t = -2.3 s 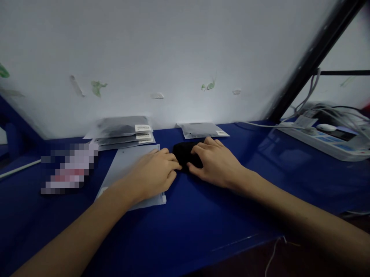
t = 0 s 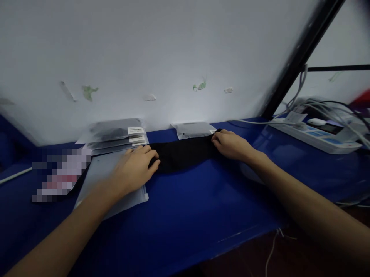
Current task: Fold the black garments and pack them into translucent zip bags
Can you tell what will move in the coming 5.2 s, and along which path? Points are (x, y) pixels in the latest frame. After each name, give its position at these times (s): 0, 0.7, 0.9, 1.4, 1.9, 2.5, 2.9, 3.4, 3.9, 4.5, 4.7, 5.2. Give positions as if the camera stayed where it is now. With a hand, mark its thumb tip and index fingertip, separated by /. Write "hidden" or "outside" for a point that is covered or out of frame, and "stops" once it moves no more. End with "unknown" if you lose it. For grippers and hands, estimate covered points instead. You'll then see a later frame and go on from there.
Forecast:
black garment: (184, 154) (185, 156) (185, 156) (184, 155) (188, 150) (199, 170) (195, 171) (198, 173) (202, 188) (200, 191) (198, 190) (195, 184)
left hand: (159, 161)/(159, 160) (149, 155)/(149, 156) (148, 154)/(149, 155) (144, 149)/(146, 151) (139, 141)/(140, 144) (169, 168)/(168, 167) (171, 176)/(166, 164) (173, 181)/(165, 168) (181, 175)/(180, 168) (176, 164)/(175, 167) (170, 151)/(171, 153) (174, 156)/(170, 152)
right hand: (214, 141)/(212, 142) (224, 136)/(219, 131) (225, 133)/(219, 129) (221, 131)/(222, 133) (235, 122)/(228, 119) (253, 158)/(249, 155) (240, 165)/(234, 159) (243, 166)/(241, 164) (242, 160)/(235, 154) (235, 158)/(227, 154) (232, 147)/(228, 149) (212, 143)/(207, 141)

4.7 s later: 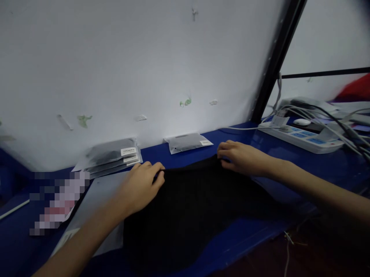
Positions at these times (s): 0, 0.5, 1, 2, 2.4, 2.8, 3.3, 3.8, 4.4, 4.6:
black garment: (192, 206) (191, 199) (188, 196) (190, 201) (189, 204) (188, 199) (190, 205) (191, 196) (193, 189) (192, 189)
left hand: (161, 170)/(163, 172) (167, 173)/(164, 169) (163, 174)/(162, 165) (159, 164)/(159, 165) (159, 164)/(158, 165) (157, 162)/(156, 162) (165, 176)/(165, 177) (164, 178)/(164, 175) (168, 183)/(163, 172) (168, 183)/(164, 172)
right hand: (221, 159)/(218, 161) (203, 155)/(199, 153) (207, 156)/(202, 153) (209, 148)/(208, 150) (210, 149)/(209, 150) (213, 142)/(213, 144) (214, 153)/(215, 156) (218, 158)/(213, 156) (215, 154)/(211, 154) (215, 154)/(211, 153)

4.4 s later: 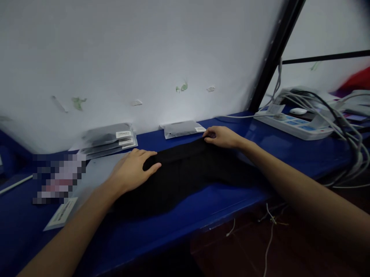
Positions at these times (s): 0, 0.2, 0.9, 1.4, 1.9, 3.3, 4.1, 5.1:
black garment: (184, 171) (183, 171) (177, 177) (179, 177) (173, 159) (180, 157) (182, 156) (183, 167)
left hand: (160, 164)/(157, 155) (160, 164)/(157, 155) (125, 226)/(133, 212) (118, 216)/(122, 204) (128, 156)/(131, 153) (173, 174)/(179, 168) (182, 181)/(183, 180) (204, 217)/(196, 208)
right hand: (207, 140)/(203, 140) (208, 140)/(204, 140) (240, 184)/(234, 178) (255, 184)/(248, 181) (208, 128)/(210, 133) (210, 142)/(211, 143) (220, 122)/(209, 121) (165, 153)/(156, 150)

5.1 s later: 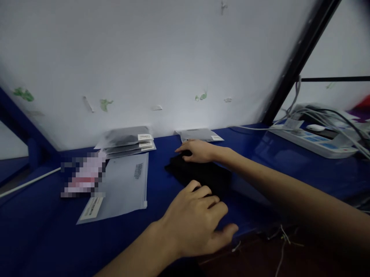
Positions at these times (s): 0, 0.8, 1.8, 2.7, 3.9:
black garment: (201, 173) (221, 166) (203, 179) (192, 175) (186, 171)
translucent zip bag: (120, 186) (135, 179) (173, 156) (178, 154) (172, 162)
left hand: (235, 226)/(223, 216) (155, 184)/(153, 177) (181, 173)/(184, 173) (177, 167)/(179, 166) (171, 183)/(174, 184)
right hand: (184, 157)/(174, 153) (215, 150)/(211, 147) (199, 157)/(193, 156) (193, 170)/(183, 166) (185, 182)/(179, 180)

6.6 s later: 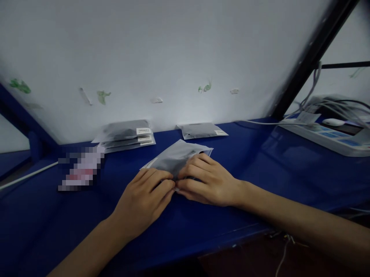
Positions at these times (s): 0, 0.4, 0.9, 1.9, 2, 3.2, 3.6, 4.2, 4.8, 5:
black garment: (175, 164) (173, 163) (160, 163) (160, 184) (159, 183) (140, 172) hidden hidden hidden hidden
translucent zip bag: (175, 161) (171, 160) (160, 161) (158, 184) (156, 183) (140, 175) (131, 146) (123, 122) (121, 124) (121, 124)
left hand: (170, 187)/(175, 188) (164, 182)/(171, 190) (149, 181)/(157, 185) (166, 183)/(166, 162) unknown
right hand: (180, 189)/(179, 187) (187, 176)/(185, 177) (202, 147)/(201, 148) (198, 155)/(198, 149) (197, 155)/(197, 149) (200, 155)/(198, 149) stops

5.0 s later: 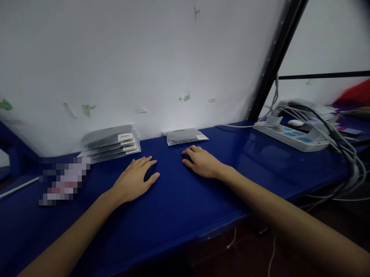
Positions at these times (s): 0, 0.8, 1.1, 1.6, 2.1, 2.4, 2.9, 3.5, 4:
translucent zip bag with black garment: (185, 136) (185, 136) (184, 138) (174, 142) (163, 182) (175, 205) (177, 203) (174, 198) (163, 189)
left hand: (159, 174)/(156, 162) (159, 175)/(157, 163) (159, 176)/(157, 163) (156, 171)/(156, 157) (159, 173)/(163, 162) (173, 189)/(176, 174) (179, 189)/(177, 171) (175, 184)/(172, 168) (161, 174)/(161, 162)
right hand: (183, 161)/(182, 154) (189, 148)/(189, 140) (195, 144)/(201, 133) (189, 148)/(185, 144) (162, 173)/(165, 171) (177, 154)/(180, 158) (176, 158)/(181, 163) (178, 163)/(183, 168) (185, 184)/(192, 187)

